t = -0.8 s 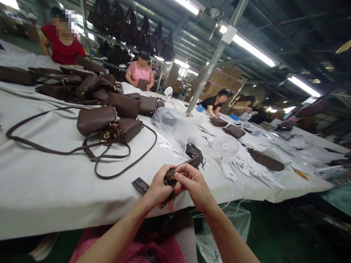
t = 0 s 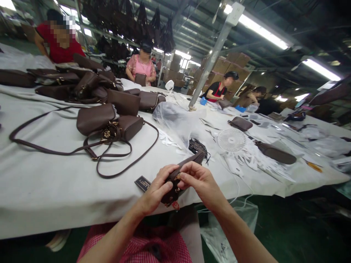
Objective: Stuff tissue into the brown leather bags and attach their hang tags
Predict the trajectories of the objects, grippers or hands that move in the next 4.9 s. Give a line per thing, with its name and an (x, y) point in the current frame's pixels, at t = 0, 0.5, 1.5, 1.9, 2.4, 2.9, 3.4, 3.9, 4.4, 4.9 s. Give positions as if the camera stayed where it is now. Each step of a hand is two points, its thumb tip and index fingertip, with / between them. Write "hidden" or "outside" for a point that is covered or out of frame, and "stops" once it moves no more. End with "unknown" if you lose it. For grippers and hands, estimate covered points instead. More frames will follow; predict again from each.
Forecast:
slim brown leather bag: (178, 181) (181, 178) (178, 181) (182, 175) (177, 179) (179, 174) (192, 169) (196, 172) (200, 170) (202, 173)
left hand: (173, 183)/(179, 169) (175, 178)/(181, 166) (177, 177)/(184, 168) (179, 170)/(183, 171) (176, 175)/(183, 166) (176, 173)/(179, 166) (187, 179)/(188, 174) (192, 182)/(193, 179) (197, 181)/(198, 174) (198, 183)/(199, 171)
right hand: (178, 174)/(180, 175) (186, 170)/(175, 164) (181, 172)/(184, 171) (182, 172)/(184, 172) (182, 169)/(183, 169) (183, 170)/(179, 167) (198, 177)/(199, 166) (202, 180)/(204, 178) (209, 183)/(208, 178) (207, 169)/(203, 172)

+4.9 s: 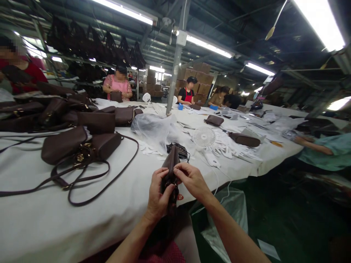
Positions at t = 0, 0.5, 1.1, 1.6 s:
slim brown leather bag: (172, 174) (170, 177) (170, 177) (166, 179)
right hand: (174, 169)/(173, 173) (170, 171)/(170, 177) (168, 176)/(171, 185) (162, 184)/(167, 194)

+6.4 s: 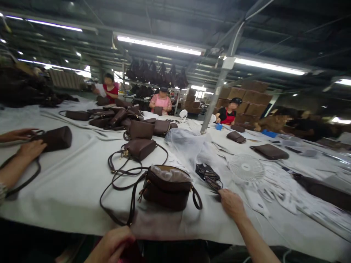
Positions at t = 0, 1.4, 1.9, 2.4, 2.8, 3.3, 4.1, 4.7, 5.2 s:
black hang tag: hidden hidden (154, 230) (167, 191) (159, 181) (160, 182) (149, 187) (151, 189) (153, 187)
left hand: (128, 243)/(132, 249) (150, 236)/(152, 237) (141, 195)/(144, 195) (146, 187)/(149, 179) (147, 185)/(147, 171) (145, 182)/(148, 171) (142, 178)/(145, 179) (138, 172)/(139, 174) (144, 172)/(142, 172)
right hand: (225, 196)/(220, 196) (152, 256)/(156, 218) (144, 205)/(145, 211) (146, 174)/(151, 179) (149, 164)/(155, 169) (150, 162)/(153, 166) (148, 169)/(143, 168) (143, 170)/(141, 174) (144, 168)/(143, 172)

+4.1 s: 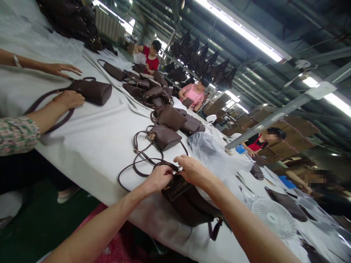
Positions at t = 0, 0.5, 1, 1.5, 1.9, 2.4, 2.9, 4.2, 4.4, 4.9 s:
black hang tag: (177, 190) (182, 196) (183, 194) (184, 191) (177, 185) stops
left hand: (171, 175)/(174, 178) (172, 170)/(172, 173) (177, 171)/(173, 169) (170, 168)/(171, 166) (171, 165)/(169, 159) (173, 166)/(172, 166) stops
right hand: (181, 170)/(174, 165) (177, 169)/(172, 172) (177, 166)/(174, 170) (176, 169)/(170, 169) (173, 166)/(172, 169) (175, 167)/(172, 170) (174, 166)/(171, 169) (176, 167)/(173, 168) stops

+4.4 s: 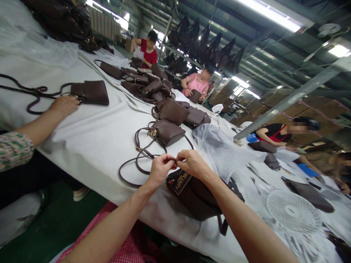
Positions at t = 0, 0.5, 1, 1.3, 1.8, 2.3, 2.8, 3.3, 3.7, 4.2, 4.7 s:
black hang tag: (181, 182) (181, 182) (179, 183) (177, 183) (177, 182) (177, 182) (174, 183) (174, 183) (174, 182) (174, 181) (176, 179)
left hand: (176, 161)/(177, 161) (176, 161)/(175, 161) (177, 162)/(176, 164) (176, 162)/(175, 163) (175, 161)/(177, 163) (173, 162)/(174, 160) (173, 161)/(171, 159) (172, 156)/(169, 153) (171, 164)/(172, 162) (175, 159)/(172, 165) (176, 163)/(173, 166)

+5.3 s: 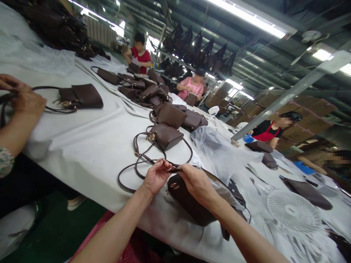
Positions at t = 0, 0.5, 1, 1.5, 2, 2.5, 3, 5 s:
brown leather crossbody bag: (197, 199) (194, 197) (193, 198) (197, 200) (198, 202) (199, 196) (199, 195) (197, 190)
black hang tag: (174, 169) (167, 160) (163, 162) (163, 168) (159, 176) (148, 198) (148, 198) hidden
left hand: (164, 162)/(164, 161) (157, 158)/(160, 156) (156, 159)/(161, 158) (164, 165)/(166, 160) (155, 181)/(154, 183) (160, 179)/(169, 165) (142, 148)/(146, 149) (196, 132)/(204, 130)
right hand: (179, 171)/(178, 176) (173, 162)/(173, 165) (171, 163)/(169, 166) (168, 166)/(167, 167) (186, 174)/(182, 176) (199, 188)/(201, 158) (204, 192)/(204, 168) outside/(345, 163)

